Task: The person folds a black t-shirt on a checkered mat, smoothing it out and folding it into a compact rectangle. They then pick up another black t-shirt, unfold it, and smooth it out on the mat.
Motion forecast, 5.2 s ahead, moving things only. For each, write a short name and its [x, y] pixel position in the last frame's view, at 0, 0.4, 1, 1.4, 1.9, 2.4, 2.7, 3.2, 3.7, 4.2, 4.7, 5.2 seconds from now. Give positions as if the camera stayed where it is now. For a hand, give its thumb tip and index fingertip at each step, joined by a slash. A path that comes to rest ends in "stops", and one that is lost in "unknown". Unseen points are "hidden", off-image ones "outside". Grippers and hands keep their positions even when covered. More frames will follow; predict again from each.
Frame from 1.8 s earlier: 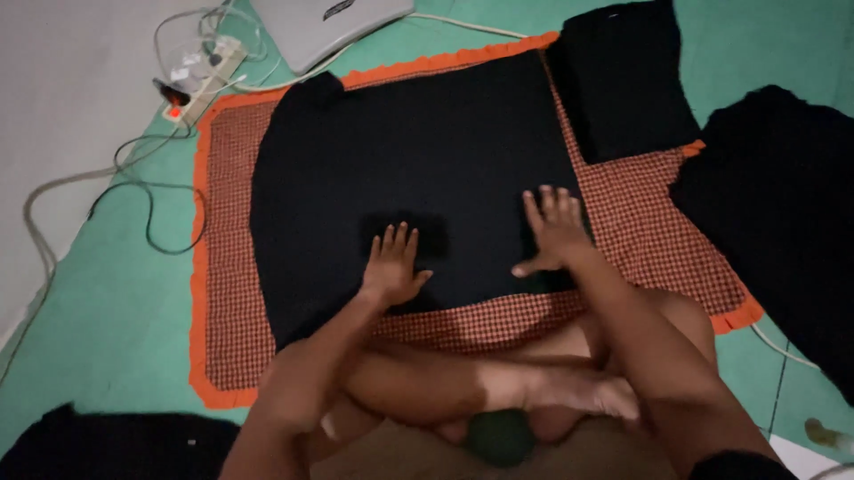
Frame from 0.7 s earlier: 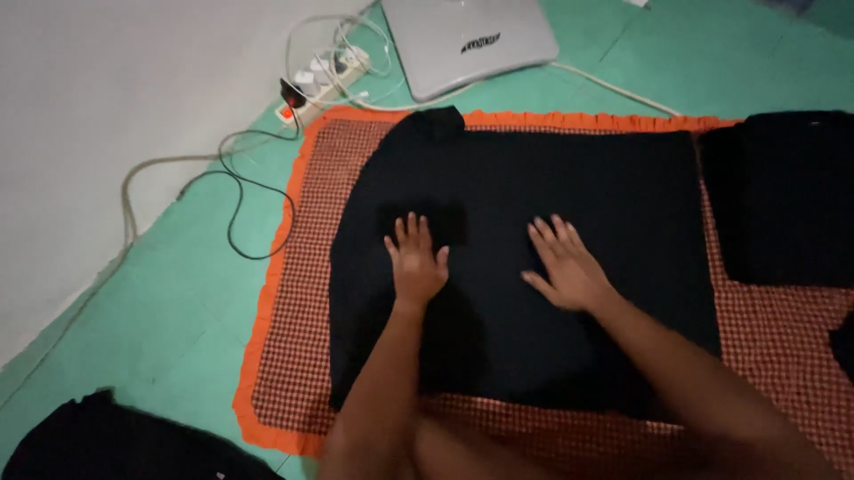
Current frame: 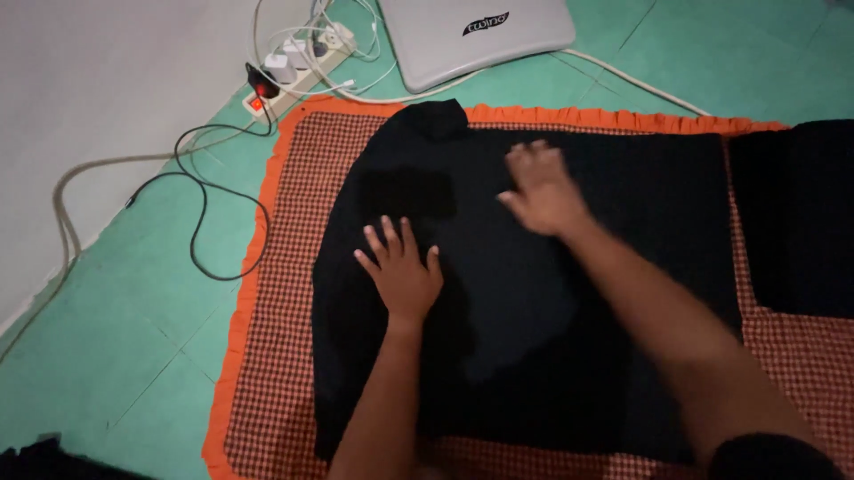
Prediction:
left hand: [436, 249]/[404, 221] [435, 246]/[398, 215] [388, 238]/[338, 218] [450, 243]/[421, 208] [448, 243]/[421, 206] [485, 253]/[472, 210] [507, 300]/[499, 250] [542, 349]/[534, 298] [551, 370]/[538, 308] [514, 437]/[502, 350] [568, 452]/[576, 425] [564, 422]/[556, 399]
right hand: [501, 195]/[510, 153] [443, 157]/[465, 116] [375, 179]/[381, 133] [564, 193]/[572, 154] [601, 223]/[619, 181] [574, 259]/[605, 214] [616, 294]/[645, 247] [556, 329]/[591, 283] [665, 343]/[725, 310] outside/[683, 349] [619, 466]/[614, 437] [603, 461]/[609, 414]

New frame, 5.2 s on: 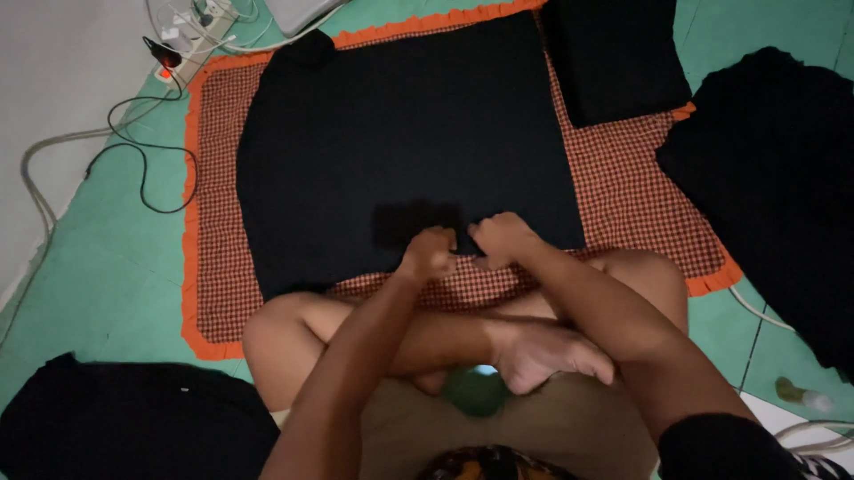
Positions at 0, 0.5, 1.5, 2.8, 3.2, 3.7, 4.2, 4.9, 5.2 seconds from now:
left hand: [457, 255]/[451, 243] [471, 268]/[458, 248] [465, 254]/[454, 207] [305, 176]/[272, 158] [303, 152]/[286, 129] [335, 133]/[307, 104] [289, 154]/[258, 137] [248, 248]/[239, 259] [274, 260]/[269, 272]
right hand: [475, 262]/[480, 234] [501, 250]/[504, 244] [496, 261]/[507, 180] [475, 202]/[491, 158] [476, 200]/[490, 156] [477, 200]/[493, 156] [476, 201]/[492, 157] [477, 202]/[481, 157] [339, 234]/[314, 207]

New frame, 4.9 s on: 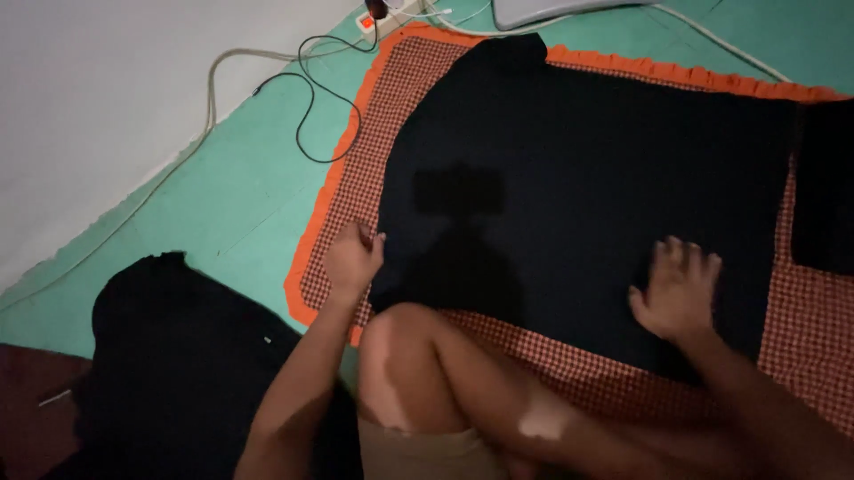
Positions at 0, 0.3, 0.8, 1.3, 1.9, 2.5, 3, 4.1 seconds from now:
left hand: [379, 234]/[366, 241] [392, 251]/[381, 259] [372, 260]/[358, 266] [387, 236]/[380, 202] [425, 246]/[408, 204] [435, 245]/[411, 204] [432, 247]/[409, 201] [559, 123]/[546, 80]
right hand: [632, 290]/[660, 245] [471, 259]/[460, 222] [422, 266]/[421, 219] [419, 269]/[423, 216] [420, 273]/[432, 207] [432, 116]/[445, 76] [471, 141]/[475, 99] [731, 124]/[756, 90]

